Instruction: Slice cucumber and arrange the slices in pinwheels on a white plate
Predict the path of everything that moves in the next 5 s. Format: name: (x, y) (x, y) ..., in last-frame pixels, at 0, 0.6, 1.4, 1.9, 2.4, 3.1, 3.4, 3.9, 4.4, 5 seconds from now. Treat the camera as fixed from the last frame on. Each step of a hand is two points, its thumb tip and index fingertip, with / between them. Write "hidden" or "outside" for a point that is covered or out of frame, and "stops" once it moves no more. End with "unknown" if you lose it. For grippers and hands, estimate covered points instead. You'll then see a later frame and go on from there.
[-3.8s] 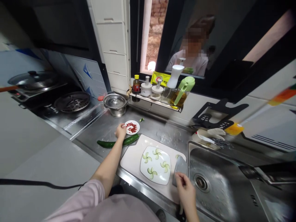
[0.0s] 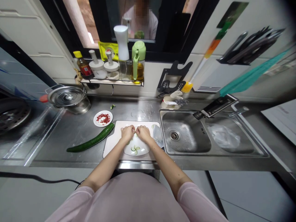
small red chili piece: hidden hidden hidden hidden hidden (110, 116) (134, 121) (145, 127) (142, 132) (144, 138)
left hand: (134, 130)/(134, 130) (134, 130)/(135, 130) (130, 127)/(131, 126) (100, 119)/(100, 119) (100, 121)/(101, 121) (111, 116)/(112, 115) (133, 121)/(134, 122) (143, 128)/(144, 129) (141, 133)/(142, 132) (142, 137)/(143, 137)
right hand: (137, 130)/(137, 131) (138, 130)/(138, 130) (141, 127)/(141, 128) (155, 131)/(155, 131) (155, 136)/(155, 136) (153, 136)/(153, 137) (148, 130)/(148, 131) (147, 129)/(146, 130) (148, 135)/(147, 137) (146, 138)/(145, 139)

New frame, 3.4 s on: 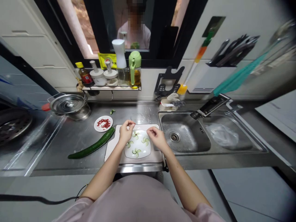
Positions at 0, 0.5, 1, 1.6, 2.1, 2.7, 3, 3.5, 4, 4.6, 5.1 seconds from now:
small red chili piece: (134, 123) (144, 129) (142, 134) (145, 140) stops
left hand: (133, 124)/(134, 124) (143, 130)/(144, 131) (141, 135)/(142, 134) (142, 140)/(144, 139) (143, 140)/(144, 139) (143, 140)/(145, 139) (144, 139)/(145, 139) (143, 140)/(145, 140) (143, 140)/(145, 139) (141, 137)/(141, 136) (123, 127)/(123, 126)
right hand: (148, 131)/(148, 133) (147, 130)/(146, 131) (149, 137)/(147, 139) (147, 140)/(146, 141) (147, 140)/(146, 141) (148, 140)/(147, 140) (149, 142)/(148, 142) (149, 142)/(148, 143) (149, 141)/(148, 141) (151, 138)/(149, 138) (156, 137)/(155, 138)

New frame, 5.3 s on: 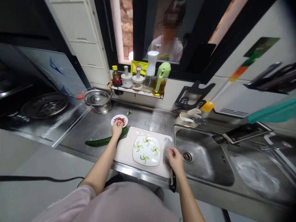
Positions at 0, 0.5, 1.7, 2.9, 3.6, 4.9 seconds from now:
small red chili piece: hidden hidden (140, 127) (142, 152) (143, 156) (144, 157)
left hand: (122, 123)/(122, 123) (115, 121)/(115, 121) (141, 128)/(139, 126) (142, 153)/(142, 150) (142, 156)/(143, 155) (142, 156)/(143, 156)
right hand: (168, 150)/(167, 150) (169, 153)/(169, 153) (157, 141)/(155, 141) (147, 156)/(147, 157) stops

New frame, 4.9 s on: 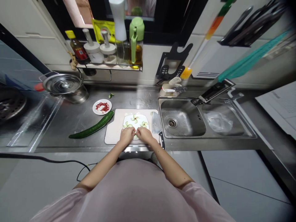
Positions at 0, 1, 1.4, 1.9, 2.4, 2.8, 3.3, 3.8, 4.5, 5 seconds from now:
left hand: (134, 132)/(135, 132) (132, 127)/(133, 127) (113, 106)/(114, 106) (98, 104)/(99, 104) (101, 102)/(103, 103) (98, 101)/(100, 102) (102, 97)/(102, 100) unknown
right hand: (137, 133)/(137, 133) (143, 128)/(142, 129) (144, 126)/(145, 128) (144, 123)/(146, 127) (145, 123)/(147, 126) (145, 124)/(148, 127) (145, 124)/(146, 126) (140, 121)/(141, 123) (134, 112)/(131, 111) (130, 112)/(128, 112)

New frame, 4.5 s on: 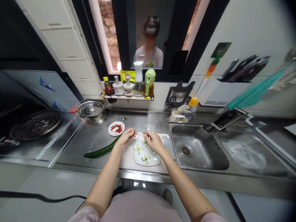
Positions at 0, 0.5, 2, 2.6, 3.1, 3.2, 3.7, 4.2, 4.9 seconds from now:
small red chili piece: (135, 133) (140, 134) (138, 148) stops
left hand: (135, 130)/(134, 132) (141, 134)/(142, 136) (138, 148)/(138, 149) (136, 148)/(136, 148) stops
right hand: (145, 136)/(142, 135) (142, 135)/(140, 136) (140, 148)/(140, 149) stops

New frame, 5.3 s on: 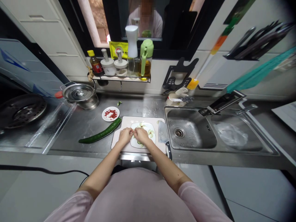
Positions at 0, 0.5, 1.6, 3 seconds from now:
left hand: (131, 133)/(133, 133) (132, 133)/(133, 132) (131, 131)/(132, 130) (133, 143)/(132, 140)
right hand: (136, 132)/(135, 133) (135, 133)/(135, 133) (140, 129)/(138, 129) (155, 144)/(157, 141)

